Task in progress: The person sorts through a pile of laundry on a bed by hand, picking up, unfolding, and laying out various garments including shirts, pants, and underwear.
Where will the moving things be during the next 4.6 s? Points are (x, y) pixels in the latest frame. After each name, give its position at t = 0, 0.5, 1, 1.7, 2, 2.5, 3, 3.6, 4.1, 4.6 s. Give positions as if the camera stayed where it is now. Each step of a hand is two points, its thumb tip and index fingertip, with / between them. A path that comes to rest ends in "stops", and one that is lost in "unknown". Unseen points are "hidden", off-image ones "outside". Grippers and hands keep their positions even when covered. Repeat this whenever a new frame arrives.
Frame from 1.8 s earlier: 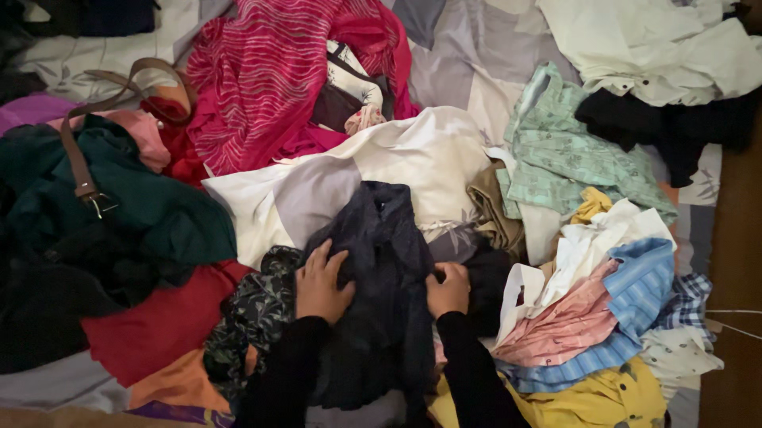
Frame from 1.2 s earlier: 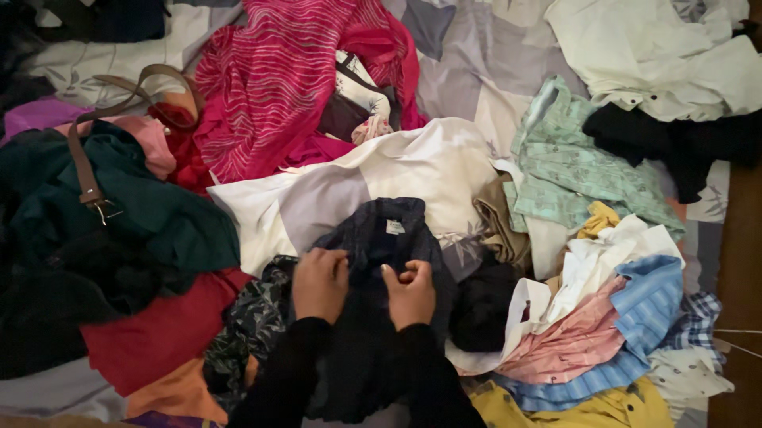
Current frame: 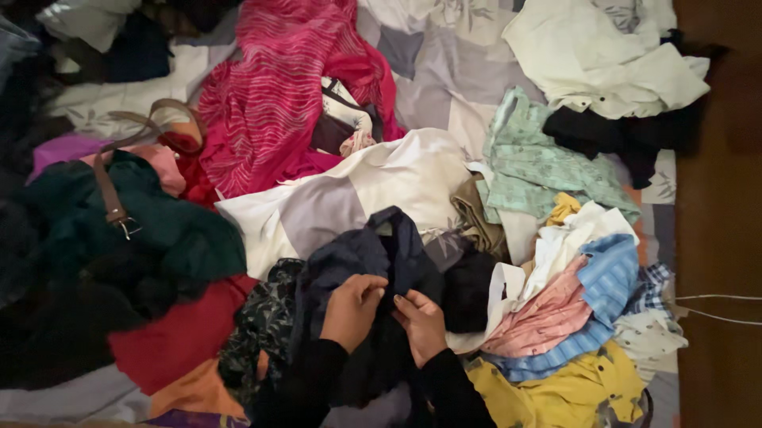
dark navy button-up shirt: (374, 300) (405, 360) outside outside outside outside outside outside outside outside
left hand: (380, 289)/(382, 281) (422, 342)/(424, 332) (459, 388)/(442, 368) (460, 339)/(418, 330) (469, 340)/(422, 322) (509, 331)/(454, 314) (576, 375)/(510, 348) (758, 363)/(635, 306) outside/(663, 294) (542, 277)/(555, 238)
right hand: (398, 298)/(394, 292) (432, 339)/(423, 331) (459, 394)/(462, 383) (471, 379)/(486, 356) (487, 353)/(480, 333) (510, 349)/(496, 330) outside outside (615, 406)/(643, 394) outside

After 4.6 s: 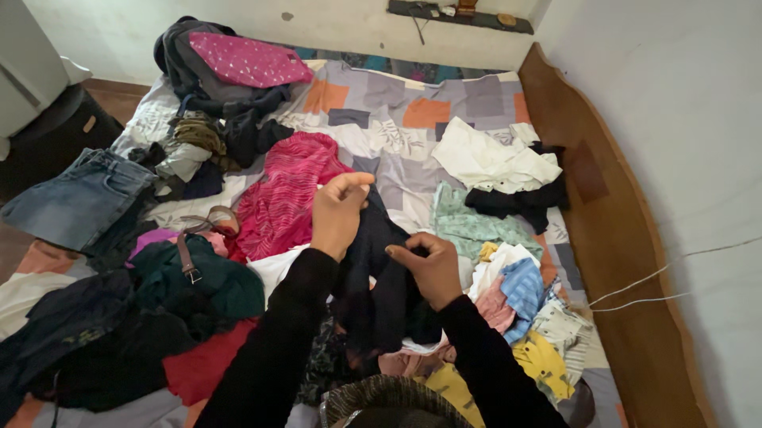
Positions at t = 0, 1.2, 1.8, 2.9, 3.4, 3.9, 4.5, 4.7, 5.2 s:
dark navy button-up shirt: (379, 279) (385, 303) (381, 303) (385, 313) (384, 312) (382, 309) (379, 295) (378, 298) (382, 271)
left hand: (366, 190)/(369, 182) (395, 242)/(392, 237) (390, 238)/(375, 220) (395, 251)/(385, 234) (391, 244)/(376, 235) (394, 242)/(375, 233) (382, 219)/(374, 208) (382, 215)/(373, 202) (385, 195)/(377, 185)
right hand: (390, 254)/(404, 258) (409, 245)/(416, 223) (410, 248)/(411, 218) (400, 261)/(404, 231) (395, 256)/(405, 242) (406, 242)/(402, 246) (407, 256)/(393, 248) (412, 249)/(400, 242) (430, 240)/(428, 242)

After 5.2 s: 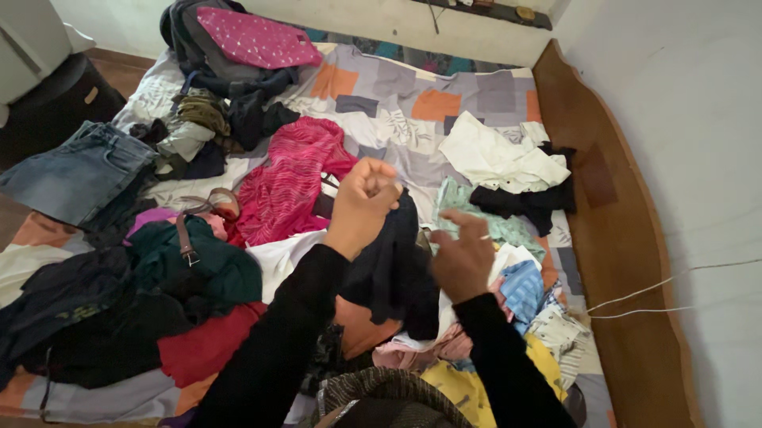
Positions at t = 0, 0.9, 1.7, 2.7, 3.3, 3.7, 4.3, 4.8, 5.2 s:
dark navy button-up shirt: (391, 264) (393, 256) (388, 257) (379, 265) (368, 279) (394, 255) (373, 271) (359, 276) (310, 284)
left hand: (397, 187)/(390, 176) (389, 176)/(383, 169) (385, 177)/(382, 170) (382, 210)/(391, 196) (346, 227)/(338, 204) (367, 224)/(350, 211) (406, 225)/(410, 210) (287, 243)/(294, 237) (252, 253)/(252, 263)
right hand: (441, 235)/(439, 237) (440, 224)/(448, 215) (399, 234)/(411, 229) (416, 208)/(416, 194) (413, 223)/(387, 214) (452, 230)/(431, 218) (388, 256)/(405, 201) (400, 283)/(393, 265) (392, 267)/(379, 254)

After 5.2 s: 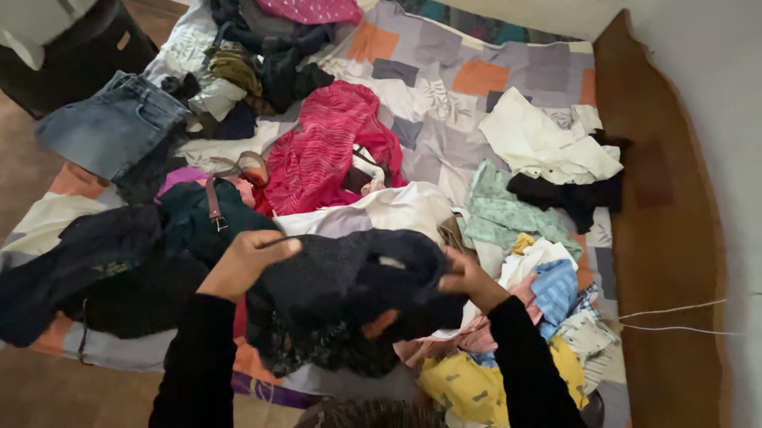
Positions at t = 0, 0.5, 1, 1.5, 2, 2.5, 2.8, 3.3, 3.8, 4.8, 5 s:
dark navy button-up shirt: (351, 283) (356, 282) (354, 288) (362, 269) stops
left hand: (294, 247)/(293, 256) (265, 274)/(270, 270) (305, 191)/(304, 194) (349, 298)/(348, 293) (358, 298)/(357, 294) (361, 293)/(360, 291) (363, 296)/(363, 294) (364, 299)/(364, 297) (364, 298)/(364, 295) (364, 299)/(360, 298) (362, 299)/(356, 298)
right hand: (440, 273)/(424, 255) (460, 290)/(448, 278) (440, 241)/(445, 234) (367, 306)/(371, 305) (367, 303)/(370, 294) (377, 307)/(373, 310) (375, 307)/(372, 306) (378, 310)/(378, 306) (374, 310)/(379, 300) (370, 316)/(373, 311) (371, 314)/(371, 311)

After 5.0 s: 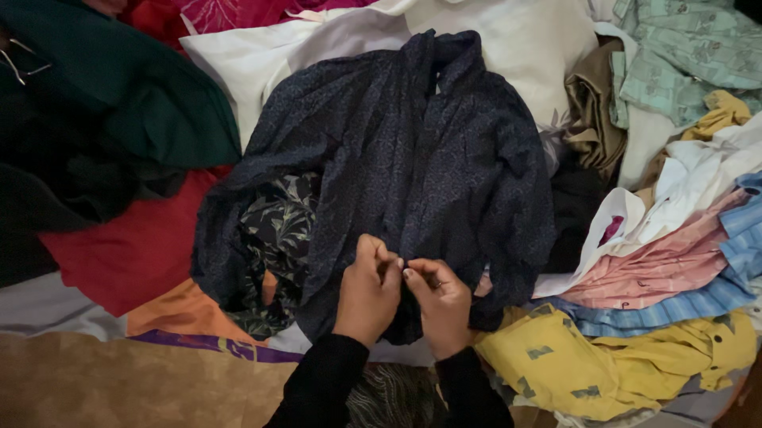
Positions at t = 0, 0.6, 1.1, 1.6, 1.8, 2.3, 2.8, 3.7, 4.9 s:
dark navy button-up shirt: (405, 184) (406, 185) (408, 200) (401, 221) (403, 231) (404, 242) (410, 246) (402, 257) (405, 247)
left hand: (395, 259)/(382, 256) (395, 262)/(382, 256) (381, 313)/(383, 295) (384, 321)/(381, 324) (391, 339)/(390, 335) (404, 360)/(400, 351) (408, 366)/(408, 352) (406, 362)/(390, 350) (396, 348)/(383, 359)
right hand: (409, 274)/(408, 265) (422, 270)/(414, 262) (424, 307)/(437, 289) (415, 340)/(409, 330) (417, 347)/(412, 339) (417, 353)/(421, 341) (419, 358)/(421, 345) (407, 368)/(414, 360) (413, 349)/(399, 343)

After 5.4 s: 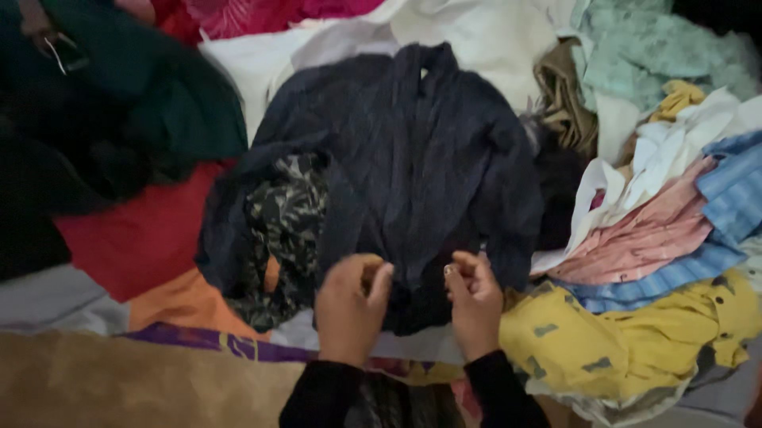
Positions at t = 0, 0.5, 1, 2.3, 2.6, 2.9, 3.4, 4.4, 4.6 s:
dark navy button-up shirt: (405, 190) (408, 198) (401, 133) (398, 134) (400, 130) (403, 131) (405, 130) (402, 126) (401, 126)
left hand: (391, 271)/(376, 261) (367, 127)/(326, 113) (355, 25)/outside (399, 241)/(395, 235) (401, 242)/(396, 239) (405, 242)/(402, 237) (405, 241)/(403, 236) (395, 231)/(381, 238) (392, 229)/(376, 240)
right hand: (449, 265)/(453, 252) (464, 149)/(496, 136) (495, 54)/(529, 18) (410, 253)/(406, 244) (414, 252)/(417, 244) (416, 252)/(418, 244) (413, 253)/(414, 245) (401, 249)/(405, 245) (403, 246)/(404, 242)

